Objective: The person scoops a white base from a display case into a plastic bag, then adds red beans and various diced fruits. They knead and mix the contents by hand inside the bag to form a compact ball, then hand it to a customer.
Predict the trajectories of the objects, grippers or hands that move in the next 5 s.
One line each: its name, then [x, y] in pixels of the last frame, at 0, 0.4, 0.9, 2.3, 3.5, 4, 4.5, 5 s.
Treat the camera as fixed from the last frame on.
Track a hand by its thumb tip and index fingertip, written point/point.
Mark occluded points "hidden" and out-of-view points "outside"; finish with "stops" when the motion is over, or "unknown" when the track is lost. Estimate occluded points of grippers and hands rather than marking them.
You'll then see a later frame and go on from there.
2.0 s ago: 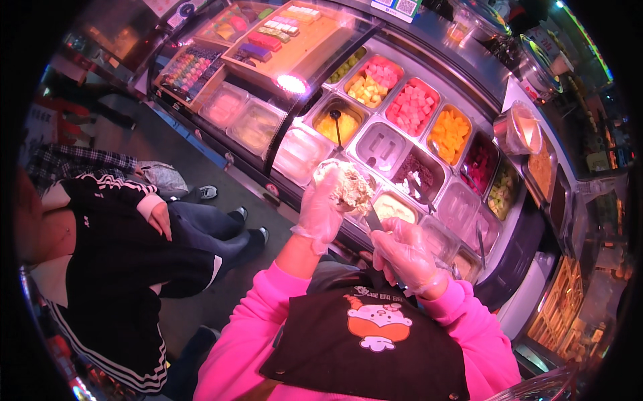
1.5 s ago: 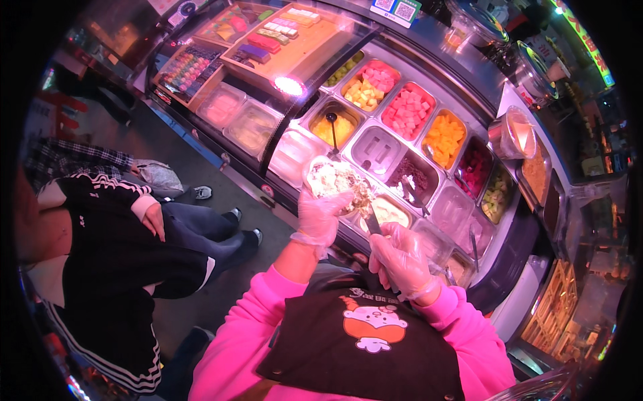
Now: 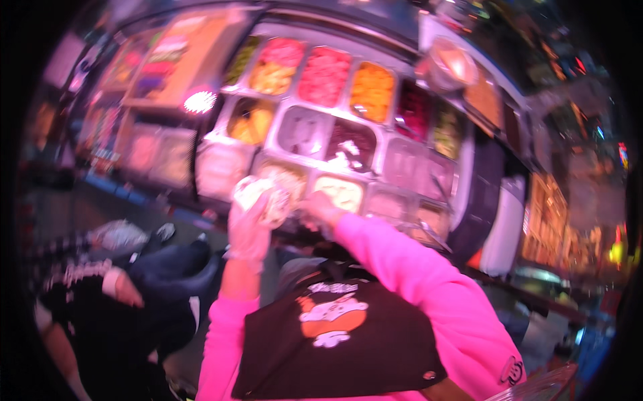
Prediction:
cream-filled white dough wrapper: [261, 199] [292, 195] [368, 168] [365, 141] [346, 139] [353, 139] [368, 137] [362, 137]
long metal spoon: hidden [409, 127] [409, 127] [409, 127] hidden [412, 132] [426, 114] [424, 124]
pale green melon pieces: hidden hidden hidden [373, 150] [349, 143] [358, 138] [371, 139] [364, 139]
left hand: [262, 199]/[254, 178] [303, 197]/[289, 176] [374, 169]/[364, 152] [363, 143]/[367, 130] [345, 132]/[343, 126] [357, 135]/[350, 124] [367, 129]/[366, 120] [359, 123]/[361, 122]
right hand: [294, 209]/[301, 216] [378, 191]/[376, 191] [431, 149]/[433, 147] [378, 152]/[377, 148] [410, 133]/[410, 136] [403, 130]/[405, 135] [428, 134]/[422, 138] [413, 152]/[413, 150]

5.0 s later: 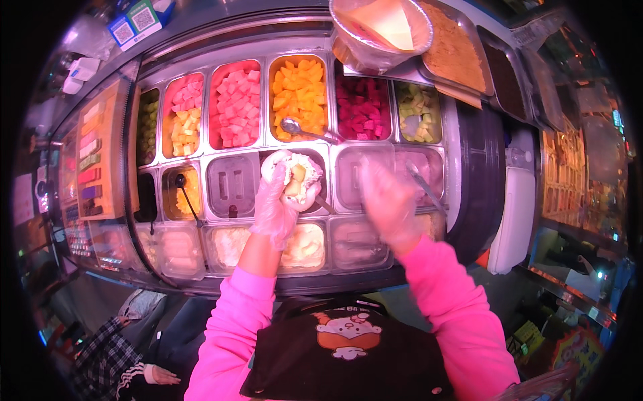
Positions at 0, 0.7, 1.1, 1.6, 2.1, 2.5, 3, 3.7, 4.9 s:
cream-filled white dough wrapper: [292, 178] [258, 192] [253, 182] [257, 165] [252, 166] [255, 166] [262, 155] [243, 164] [258, 151]
long metal spoon: [354, 160] [376, 131] stops
metal serving spoon: [302, 131] [305, 106] [292, 105] [287, 106] [297, 127] [292, 129] [284, 113] [277, 113] [278, 129]
pale green melon pieces: [295, 180] [263, 194] [258, 182] [262, 164] [256, 167] [258, 166] [265, 154] [249, 168] [263, 149]
red dragon fruit cube: hidden hidden hidden hidden hidden hidden [255, 156] [242, 168] [251, 153]
yellow mango chunk: hidden hidden hidden hidden hidden hidden [280, 110] [234, 155] [243, 141]
left hand: [281, 166]/[287, 155] [250, 184]/[254, 169] [244, 173]/[246, 159] [248, 153]/[249, 141] [243, 157]/[242, 143] [244, 157]/[245, 143] [245, 143]/[253, 134] [228, 159]/[235, 144] [234, 143]/[248, 132]
right hand: [366, 175]/[366, 169] [320, 119]/[326, 119] [299, 118]/[300, 125] [301, 117]/[305, 124] [311, 137]/[317, 140] [310, 140]/[314, 142] [316, 129]/[317, 133] [321, 147]/[320, 131] [320, 146]/[318, 147]

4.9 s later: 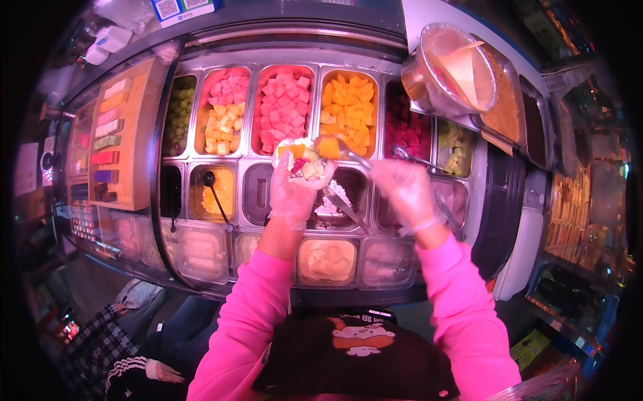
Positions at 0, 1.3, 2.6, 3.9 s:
cream-filled white dough wrapper: [305, 163] [227, 185] [218, 201] [219, 214]
metal serving spoon: [348, 153] [358, 143] stops
red dragon fruit cube: [298, 164] [220, 193] [219, 209] [216, 218]
yellow mango chunk: [291, 151] [215, 179] [218, 197] [208, 208]
orange mango chunk: [329, 147] [240, 184] hidden [228, 218]
left hand: [282, 152]/[296, 142] [232, 187]/[213, 166] [225, 202]/[218, 185] [194, 218]/[213, 194]
right hand: [374, 172]/[370, 171] [366, 144]/[368, 134] [221, 209]/[208, 189] [236, 130]/[234, 120]

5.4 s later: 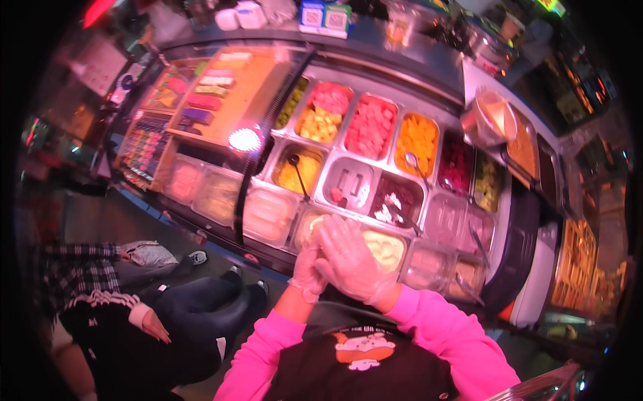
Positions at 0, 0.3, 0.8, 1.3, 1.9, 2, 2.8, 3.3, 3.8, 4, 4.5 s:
cream-filled white dough wrapper: [315, 233] [294, 229] [320, 173] [325, 160] [310, 161] [312, 162] [317, 157] [308, 162] [317, 181] [312, 179] [324, 182]
yellow mango chunk: hidden [290, 219] hidden hidden hidden hidden [310, 153] hidden hidden hidden hidden
orange mango chunk: hidden [300, 239] hidden hidden hidden hidden [328, 163] [328, 173] [329, 185] [322, 184] [337, 188]
pink watermelon cube: hidden hidden hidden hidden hidden [316, 147] [322, 149] [322, 157] [321, 166] [321, 170] hidden
left hand: [313, 232]/[329, 220] [282, 220]/[295, 211] [313, 165]/[322, 160] [325, 154]/[328, 144] [315, 161]/[316, 151] [308, 157]/[313, 149] [305, 152]/[315, 147] [304, 156]/[315, 153] [311, 175]/[326, 170] [306, 175]/[319, 170] [324, 176]/[334, 165]
right hand: [321, 262]/[321, 230] [347, 206]/[352, 187] [366, 138]/[372, 132] [342, 143]/[342, 127] [316, 165]/[316, 143] [323, 149]/[320, 133] [330, 124]/[331, 123] [308, 147]/[303, 140] [293, 118]/[290, 114] [291, 118]/[289, 111] [319, 162]/[311, 153]

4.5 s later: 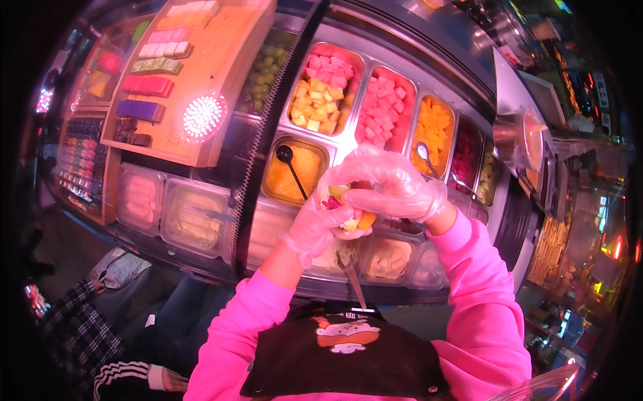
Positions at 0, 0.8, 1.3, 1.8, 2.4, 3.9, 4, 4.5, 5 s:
cream-filled white dough wrapper: [348, 210] [369, 233] [359, 227] [351, 237] [345, 245] [345, 256] [345, 257] [357, 256] [370, 234]
red dragon fruit cube: [333, 204] [362, 226] [344, 230] [338, 241] [327, 249] [331, 263] [330, 264] [340, 254] hidden
yellow mango chunk: hidden hidden [351, 218] [345, 230] [333, 239] [338, 255] [338, 255] [349, 244] hidden
orange mango chunk: [366, 220] [388, 243] [370, 243] [364, 252] [355, 260] [358, 274] [358, 274] [370, 257] [380, 228]
pink watermelon cube: hidden hidden [372, 216] [366, 226] [355, 235] [358, 252] [357, 252] [365, 239] hidden
green grape: [338, 190] [356, 211] [339, 211] [331, 222] [320, 232] [329, 245] [327, 245] [337, 238] [333, 219]
left hand: [353, 209]/[354, 178] [345, 196]/[378, 193] [327, 199]/[360, 197] [320, 212]/[342, 211] [308, 218]/[347, 212] [322, 236]/[349, 233] [320, 234]/[348, 232] [331, 226]/[356, 220] [361, 242]/[372, 218]
right hand: [352, 197]/[340, 184] [385, 223]/[365, 206] [399, 164]/[383, 173] [383, 208]/[375, 225] [384, 239]/[373, 235] [369, 212]/[367, 211] [375, 211]/[373, 208] [387, 231]/[382, 225] [341, 303]/[352, 272]

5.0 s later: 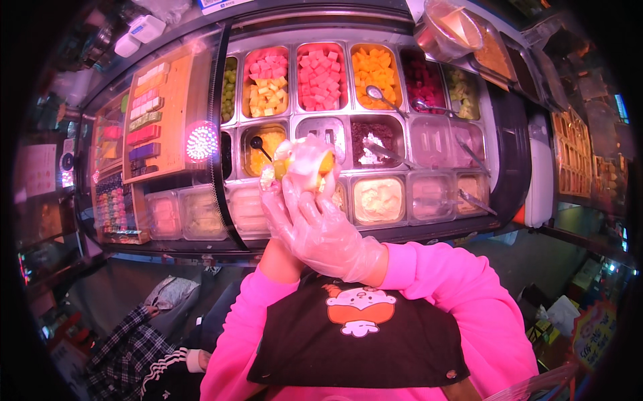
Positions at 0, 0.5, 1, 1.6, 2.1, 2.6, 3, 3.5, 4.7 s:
cream-filled white dough wrapper: [303, 164] [289, 161] [282, 166] [285, 184] [303, 194] [319, 218] [324, 225] [310, 224] [333, 192]
orange mango chunk: [327, 162] [307, 157] [297, 159] [307, 188] hidden hidden hidden hidden hidden
green grape: [280, 167] [265, 168] [259, 175] [259, 193] [287, 187] [298, 214] [305, 216] [290, 210] hidden
left hand: [315, 180]/[314, 156] [249, 171]/[272, 139] [245, 180]/[255, 149] [246, 202]/[260, 165] [273, 186]/[296, 161] [284, 206]/[313, 186] [293, 207]/[328, 191] [273, 208]/[309, 190] [352, 175]/[346, 154]
right hand: [289, 226]/[277, 191] [322, 201]/[325, 177] [328, 176]/[330, 172] [331, 151]/[313, 161] [257, 173]/[257, 158] [263, 195]/[270, 174] [289, 179]/[303, 182] [286, 185]/[280, 181] [341, 145]/[317, 148]

